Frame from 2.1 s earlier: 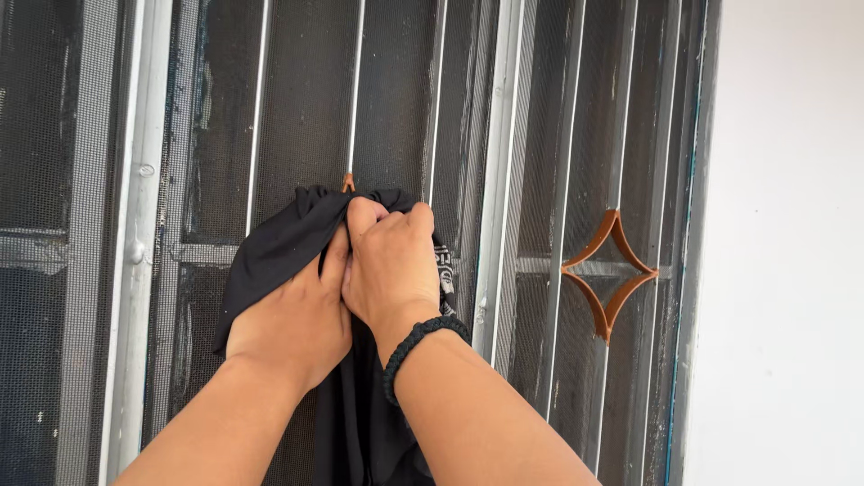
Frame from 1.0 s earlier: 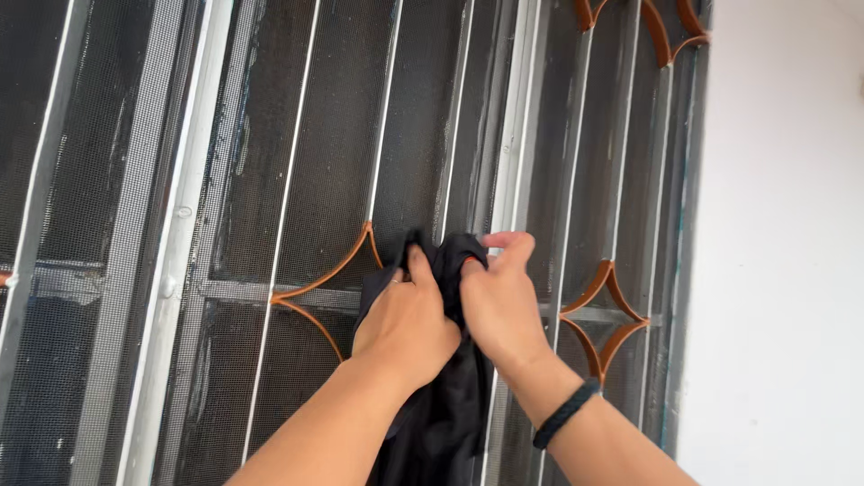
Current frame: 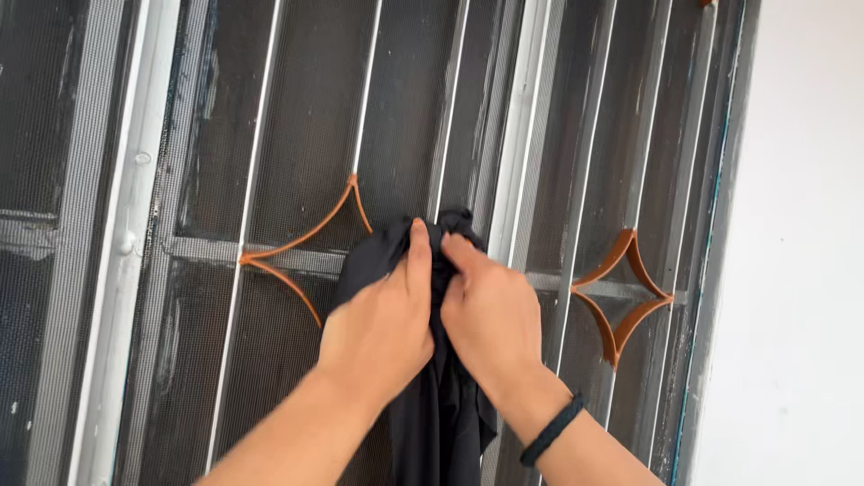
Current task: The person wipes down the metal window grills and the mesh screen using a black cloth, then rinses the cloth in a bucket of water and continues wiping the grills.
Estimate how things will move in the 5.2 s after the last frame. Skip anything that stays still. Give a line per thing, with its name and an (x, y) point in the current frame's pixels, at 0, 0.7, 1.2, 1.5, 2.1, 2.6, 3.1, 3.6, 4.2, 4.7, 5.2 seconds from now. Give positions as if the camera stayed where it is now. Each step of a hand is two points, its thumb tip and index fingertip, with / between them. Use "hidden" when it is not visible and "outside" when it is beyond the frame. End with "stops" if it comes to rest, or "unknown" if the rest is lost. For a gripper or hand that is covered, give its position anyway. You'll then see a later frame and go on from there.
black cloth: (435, 371) (421, 423) (353, 350) (313, 295) (347, 372) (477, 413) (641, 417) (633, 404) (631, 424) (657, 405) (630, 343)
left hand: (415, 309)/(412, 234) (420, 328)/(423, 261) (316, 355)/(330, 268) (325, 382)/(335, 301) (319, 401)/(321, 302) (449, 431)/(440, 312) (616, 406)/(622, 330) (601, 363)/(618, 308) (606, 350)/(620, 296) (655, 414)/(650, 339) (639, 298)/(613, 246)
right hand: (465, 279)/(449, 243) (426, 323)/(438, 251) (384, 315)/(366, 242) (352, 340)/(342, 282) (372, 345)/(350, 309) (518, 373)/(528, 306) (659, 364)/(659, 310) (651, 335)/(644, 308) (639, 338)/(627, 290) (660, 391)/(646, 333) (634, 275)/(660, 229)

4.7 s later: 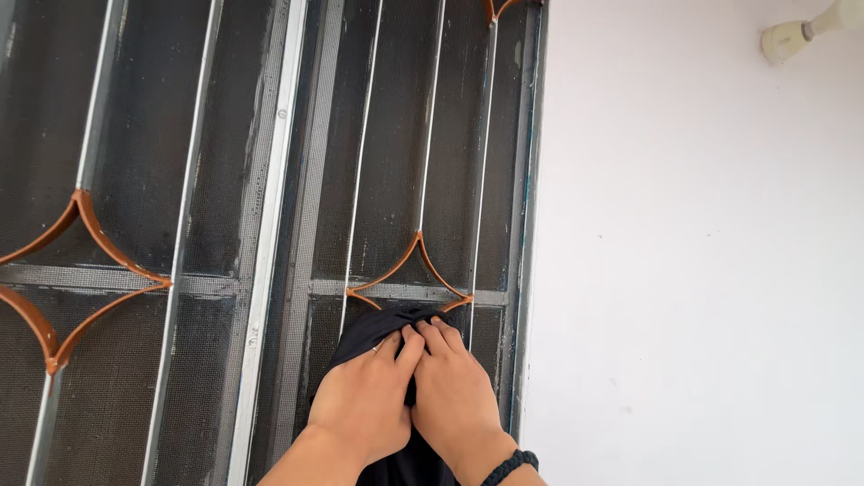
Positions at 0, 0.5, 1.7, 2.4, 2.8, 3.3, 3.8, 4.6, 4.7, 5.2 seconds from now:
black cloth: (409, 398) (394, 338) (408, 405) (410, 447) (422, 397) (398, 431) (408, 468) (384, 364) (379, 374) (366, 436)
left hand: (406, 407)/(409, 332) (395, 292)/(381, 244) (408, 366)/(415, 307) (399, 400)/(413, 322) (415, 352)/(414, 279) (399, 385)/(416, 312) (414, 415)/(415, 326) (367, 332)/(334, 264) (356, 346)/(332, 278) (345, 407)/(326, 335)
right hand: (419, 385)/(409, 327) (402, 271)/(437, 227) (439, 344)/(467, 319) (426, 396)/(431, 387) (454, 316)/(484, 282) (424, 352)/(442, 332) (430, 429)/(438, 373) (398, 305)/(421, 257) (406, 317)/(425, 279) (392, 414)/(413, 391)

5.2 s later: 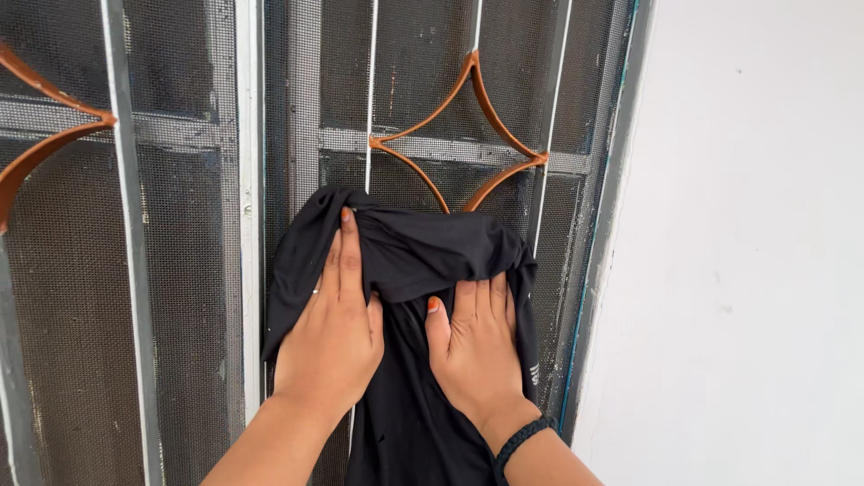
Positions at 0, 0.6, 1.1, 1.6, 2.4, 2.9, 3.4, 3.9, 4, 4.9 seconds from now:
black cloth: (402, 331) (406, 389) (423, 195) (434, 77) outside outside outside outside outside outside
left hand: (374, 297)/(343, 205) (373, 416)/(342, 326) (398, 110)/(345, 32) outside outside outside outside outside outside outside
right hand: (433, 307)/(457, 282) (451, 400)/(470, 359) (442, 96)/(483, 71) outside outside outside outside outside outside outside

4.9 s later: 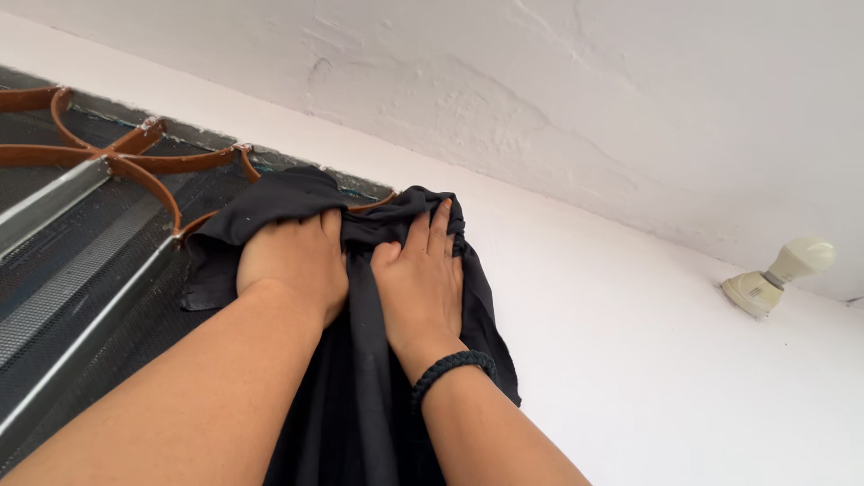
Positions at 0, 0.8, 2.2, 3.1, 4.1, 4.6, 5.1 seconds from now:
black cloth: (365, 331) (356, 324) (392, 337) (360, 367) (358, 385) (320, 369) (314, 327)
left hand: (343, 251)/(319, 208) (349, 258)/(330, 224) (362, 224)/(374, 211) (369, 237)/(355, 236) (336, 282)/(339, 236) (296, 294)/(308, 249) (296, 217)/(293, 187)
right hand: (395, 240)/(426, 206) (381, 251)/(422, 215) (412, 243)/(409, 234) (387, 260)/(396, 262) (377, 273)/(380, 255) (344, 273)/(344, 225) (320, 210)/(326, 181)

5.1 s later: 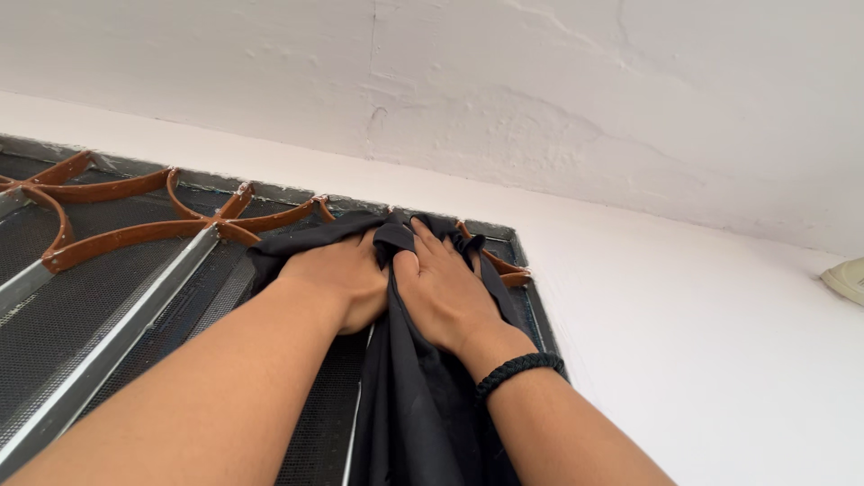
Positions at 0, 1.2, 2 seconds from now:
black cloth: (412, 358) (366, 344) (398, 330)
left hand: (387, 257)/(376, 229) (343, 249)/(343, 239) (355, 236)/(339, 224)
right hand: (408, 247)/(405, 220) (381, 222)/(400, 213) (396, 238)/(424, 220)

